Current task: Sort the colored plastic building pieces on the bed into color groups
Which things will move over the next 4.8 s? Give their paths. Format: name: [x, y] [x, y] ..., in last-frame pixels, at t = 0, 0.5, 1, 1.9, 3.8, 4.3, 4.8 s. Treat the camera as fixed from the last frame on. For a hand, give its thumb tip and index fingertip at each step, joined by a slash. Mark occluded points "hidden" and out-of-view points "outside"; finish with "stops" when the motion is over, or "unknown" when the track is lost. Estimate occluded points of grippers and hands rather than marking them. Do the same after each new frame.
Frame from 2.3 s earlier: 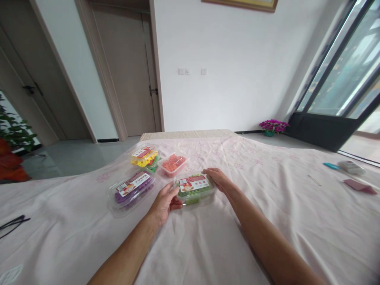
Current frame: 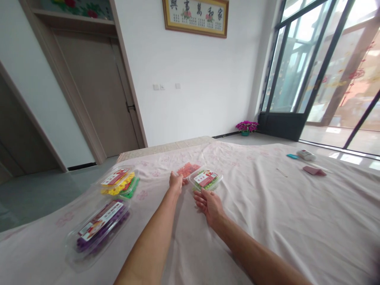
clear box of yellow pieces: [118, 182] [118, 182] [136, 182] [167, 181] [174, 178] stops
clear tub for bright green pieces: [129, 189] [129, 189] [129, 189] [129, 189] hidden [173, 192] [182, 197]
labeled clear lid of green pieces' box: hidden hidden hidden [131, 179] hidden [172, 186] [180, 191]
bunch of bright green gear pieces: [130, 190] [130, 190] [130, 190] [130, 190] hidden [174, 194] [183, 200]
right hand: [200, 188]/[203, 192] [198, 195]/[204, 194] [194, 202]/[195, 196] [193, 203]/[194, 199] [191, 209]/[186, 206] [197, 203]/[190, 203] [223, 177]/[229, 171]

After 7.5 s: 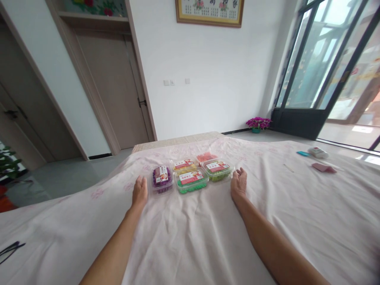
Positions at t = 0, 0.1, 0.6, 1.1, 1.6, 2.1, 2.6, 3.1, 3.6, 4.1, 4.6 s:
left hand: [148, 179]/[143, 175] [140, 191]/[136, 187] [98, 223]/[99, 210] unknown
right hand: [236, 171]/[240, 168] [236, 172]/[242, 169] [262, 188]/[266, 185] [255, 176]/[258, 170] [233, 186]/[234, 176] [230, 185]/[231, 175] [226, 182]/[227, 177] [229, 186]/[223, 181] [229, 188]/[221, 184] stops

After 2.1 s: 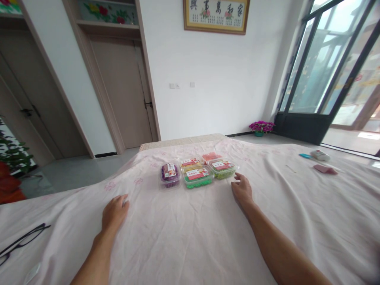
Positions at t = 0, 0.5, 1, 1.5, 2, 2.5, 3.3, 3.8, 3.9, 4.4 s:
left hand: [125, 201]/[126, 195] [126, 201]/[126, 195] [126, 201]/[126, 195] [126, 201]/[126, 195] [126, 200]/[127, 195] [126, 200]/[127, 195] [126, 200]/[127, 195] [137, 193]/[138, 189] [150, 188]/[149, 185] [160, 180]/[157, 176]
right hand: [234, 182]/[236, 174] [230, 179]/[231, 175] [234, 183]/[228, 179] [233, 185]/[226, 182] stops

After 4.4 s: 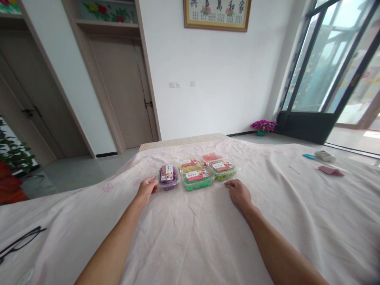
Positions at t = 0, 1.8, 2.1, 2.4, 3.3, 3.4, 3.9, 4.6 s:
clear tub for purple pieces: [168, 178] [135, 198] [135, 201] [148, 200] [143, 194] [144, 194] [158, 180] [151, 205]
labeled clear lid of purple pieces' box: [167, 173] [134, 191] [133, 195] [142, 194] [118, 195] [117, 195] [121, 184] [145, 203]
bunch of purple building pieces: [168, 179] [137, 199] [137, 202] [149, 200] [135, 208] [135, 210] [141, 209] [141, 209]
left hand: [159, 181]/[156, 177] [123, 204]/[125, 196] [121, 208]/[124, 202] [133, 211]/[133, 207] [113, 211]/[113, 208] [112, 211]/[112, 207] [113, 203]/[114, 195] [132, 199]/[134, 193]
right hand: [233, 188]/[226, 185] [231, 187]/[225, 185] [221, 189]/[215, 187] [165, 195]/[166, 204] [148, 198]/[137, 188] [149, 198]/[137, 190] [168, 174]/[165, 165] [165, 188]/[158, 186]

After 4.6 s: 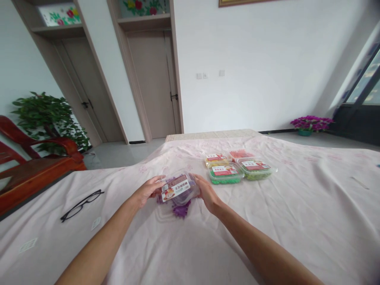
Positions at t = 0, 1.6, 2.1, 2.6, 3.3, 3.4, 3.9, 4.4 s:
clear tub for bright green pieces: [225, 175] [225, 175] [224, 175] [215, 177] [205, 185] [206, 188] [209, 189] [211, 190]
clear tub for purple pieces: [181, 191] hidden hidden [76, 199] stops
labeled clear lid of purple pieces' box: [176, 188] hidden hidden [77, 196] stops
labeled clear lid of green pieces' box: [224, 169] [224, 169] [223, 170] [215, 171] [205, 181] [206, 183] [208, 186] [211, 186]
bunch of bright green gear pieces: [226, 178] [226, 178] [220, 178] [211, 180] [204, 188] [206, 191] [209, 193] [208, 195]
right hand: [196, 178]/[188, 175] [213, 181]/[208, 182] [223, 179]/[220, 170] [215, 182]/[211, 177] [210, 190]/[205, 181] [210, 175]/[204, 172] [195, 173]/[196, 174] [192, 163]/[199, 174]

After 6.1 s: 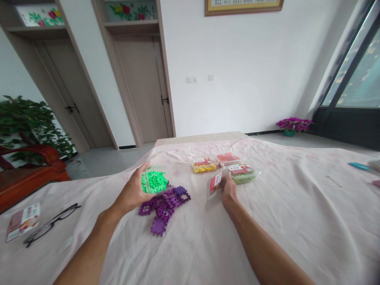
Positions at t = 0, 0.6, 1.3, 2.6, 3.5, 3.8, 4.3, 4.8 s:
clear tub for bright green pieces: [155, 182] [160, 185] [181, 192] [183, 199] [105, 191] [100, 196] [104, 193] [104, 193]
labeled clear lid of green pieces' box: [216, 184] [206, 181] [188, 186] [186, 195] [108, 185] [102, 191] stops
bunch of bright green gear pieces: [154, 182] [176, 195] [181, 194] stops
left hand: [157, 191]/[149, 163] [150, 190]/[172, 173] [181, 200]/[170, 180] [180, 206]/[174, 189] [112, 192]/[93, 191] [106, 201]/[84, 201] [135, 191]/[135, 181] [172, 190]/[170, 183]
right hand: [229, 171]/[222, 182] [215, 175]/[212, 177] [195, 190]/[194, 181] [196, 181]/[196, 188] [204, 186]/[201, 182] [212, 182]/[209, 178] [214, 180]/[212, 177] [183, 204]/[185, 184]

